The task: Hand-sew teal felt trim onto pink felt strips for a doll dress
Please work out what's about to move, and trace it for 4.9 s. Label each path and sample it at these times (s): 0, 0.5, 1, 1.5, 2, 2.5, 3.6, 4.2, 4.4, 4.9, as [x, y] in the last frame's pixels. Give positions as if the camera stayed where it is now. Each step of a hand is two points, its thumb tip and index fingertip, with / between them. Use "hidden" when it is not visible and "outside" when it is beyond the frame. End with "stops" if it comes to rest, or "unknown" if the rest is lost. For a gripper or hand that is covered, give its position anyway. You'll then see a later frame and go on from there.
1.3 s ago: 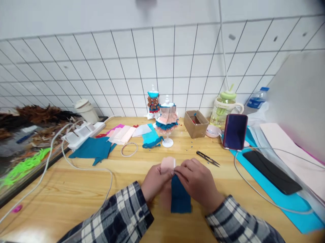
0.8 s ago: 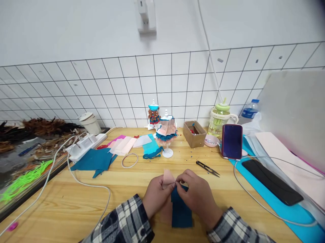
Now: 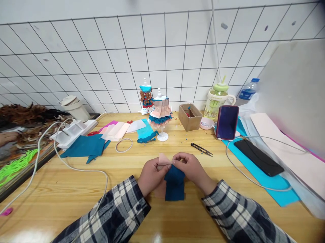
joined pink and teal felt strip: [170, 180] [169, 180] [172, 183] [172, 175] [174, 171] [177, 174] [172, 189] [172, 188] [173, 188] [173, 170]
white tape backing strip: hidden [172, 163] [181, 153] [192, 116] hidden hidden hidden hidden hidden hidden
left hand: [172, 166]/[173, 167] [173, 166]/[174, 164] [175, 172]/[177, 168] [165, 175]/[171, 153] [165, 168]/[167, 154] [175, 187]/[165, 190] [169, 161]/[170, 164] [172, 167]/[172, 167] [173, 168]/[173, 167] [177, 175]/[177, 160]
right hand: [173, 162]/[173, 164] [175, 160]/[175, 162] [184, 149]/[185, 151] [195, 115]/[195, 116] [191, 115]/[190, 114] [178, 154]/[176, 151] [175, 163]/[169, 151] [175, 160]/[169, 152] [174, 161]/[169, 151] [180, 151]/[181, 141]

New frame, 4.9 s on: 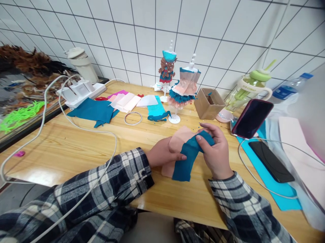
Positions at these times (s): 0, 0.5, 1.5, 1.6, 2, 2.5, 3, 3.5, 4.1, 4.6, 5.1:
joined pink and teal felt strip: [184, 153] [176, 150] [170, 139] [170, 140] [172, 137] [176, 137] [186, 142] [194, 172] [187, 159] [176, 162] [170, 165]
left hand: [187, 158]/[188, 144] [167, 153]/[173, 136] [177, 163]/[179, 139] [176, 165]/[178, 141] [170, 149]/[170, 129] [173, 152]/[177, 124] [171, 151]/[170, 115] [180, 175]/[177, 163] [182, 174]/[186, 165] [178, 154]/[181, 126] [183, 152]/[179, 142]
right hand: [197, 136]/[200, 126] [196, 139]/[196, 130] [202, 133]/[201, 125] [188, 140]/[187, 127] [184, 140]/[185, 127] [192, 131]/[191, 125] [195, 150]/[189, 125] [204, 171]/[188, 134] [205, 153]/[195, 130] [189, 154]/[184, 136] [182, 150]/[180, 135]

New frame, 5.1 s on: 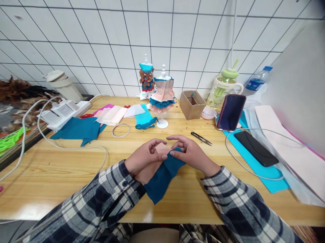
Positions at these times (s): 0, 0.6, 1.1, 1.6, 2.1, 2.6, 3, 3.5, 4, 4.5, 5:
joined pink and teal felt strip: [160, 171] [159, 168] [157, 167] [156, 164] [156, 165] [157, 168] stops
black thread snips: [202, 138] [202, 138] [205, 156] [189, 142] [184, 145] [182, 149] [181, 150] [180, 149] stops
left hand: [169, 156]/[167, 146] [166, 152]/[168, 152] [162, 147]/[164, 148] [162, 145]/[164, 148] [163, 146]/[165, 148] [165, 149]/[165, 150] stops
right hand: [170, 154]/[167, 140] [195, 133]/[199, 133] [198, 147]/[204, 144] [187, 140]/[184, 141] [186, 141]/[187, 154] [181, 144]/[184, 156] [180, 145]/[182, 156] stops

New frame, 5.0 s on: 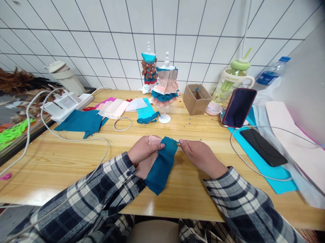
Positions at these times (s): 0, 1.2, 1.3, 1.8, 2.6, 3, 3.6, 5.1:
right hand: [180, 141]/[182, 152] [181, 142]/[185, 152] [181, 142]/[185, 152] [179, 141]/[181, 152] [177, 143]/[180, 153] [176, 143]/[178, 154] [177, 143]/[180, 154] [174, 144]/[178, 153]

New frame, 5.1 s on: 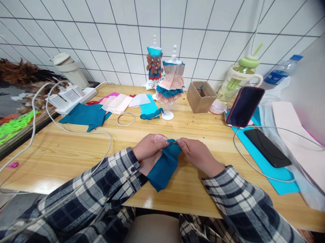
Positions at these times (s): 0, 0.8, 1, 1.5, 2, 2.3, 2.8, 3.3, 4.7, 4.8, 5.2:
joined pink and teal felt strip: [161, 163] [161, 163] [161, 164] [161, 164] [161, 164] [161, 163] [160, 163] [160, 163] [177, 151] [183, 144] [178, 160]
black thread snips: [176, 142] [177, 142] [176, 142] hidden hidden hidden [173, 142] [173, 142] [202, 127] [210, 124] [202, 135]
left hand: [173, 143]/[167, 148] [174, 143]/[166, 148] [174, 143]/[167, 148] [173, 144]/[169, 148] [173, 144]/[168, 150] [173, 144]/[167, 149] [173, 146]/[168, 149] [174, 146]/[168, 150] [172, 157]/[174, 145] [171, 156]/[173, 143] [161, 153]/[168, 146]
right hand: [177, 141]/[180, 150] [177, 141]/[181, 149] [177, 141]/[180, 149] [176, 142]/[180, 150] [176, 141]/[180, 149] [176, 141]/[178, 149] [174, 142]/[178, 150] [175, 141]/[178, 149] [192, 131]/[194, 131] [199, 126]/[201, 128] [192, 139]/[193, 133]

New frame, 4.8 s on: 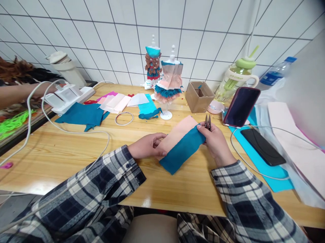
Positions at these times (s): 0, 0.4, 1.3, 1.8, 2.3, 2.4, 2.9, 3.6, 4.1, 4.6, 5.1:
joined pink and teal felt strip: [181, 144] [176, 159] stops
black thread snips: [208, 124] [200, 135] [189, 134] [183, 138] [185, 137] [185, 137] [182, 141] [186, 137] [190, 136] [188, 135] [179, 136]
small teal felt scrap: hidden [167, 139] [149, 118] [171, 145] [174, 146] [174, 146] [173, 150] [174, 145] [171, 137] [172, 138] [164, 130]
left hand: [169, 156]/[171, 143] [159, 153]/[167, 145] [153, 116]/[147, 112] [176, 150]/[173, 130] [178, 149]/[172, 146] [177, 148]/[172, 146] [176, 153]/[173, 151] [173, 146]/[171, 145] [175, 140]/[172, 144] [177, 144]/[172, 143] [170, 136]/[166, 139]
right hand: [197, 126]/[199, 127] [190, 139]/[191, 132] [184, 138]/[183, 136] [173, 146]/[175, 145] [176, 143]/[178, 143] [176, 142]/[178, 143] [173, 147]/[174, 146] [177, 141]/[179, 142] [178, 136]/[180, 138] [175, 139]/[176, 140] [179, 137]/[177, 146]

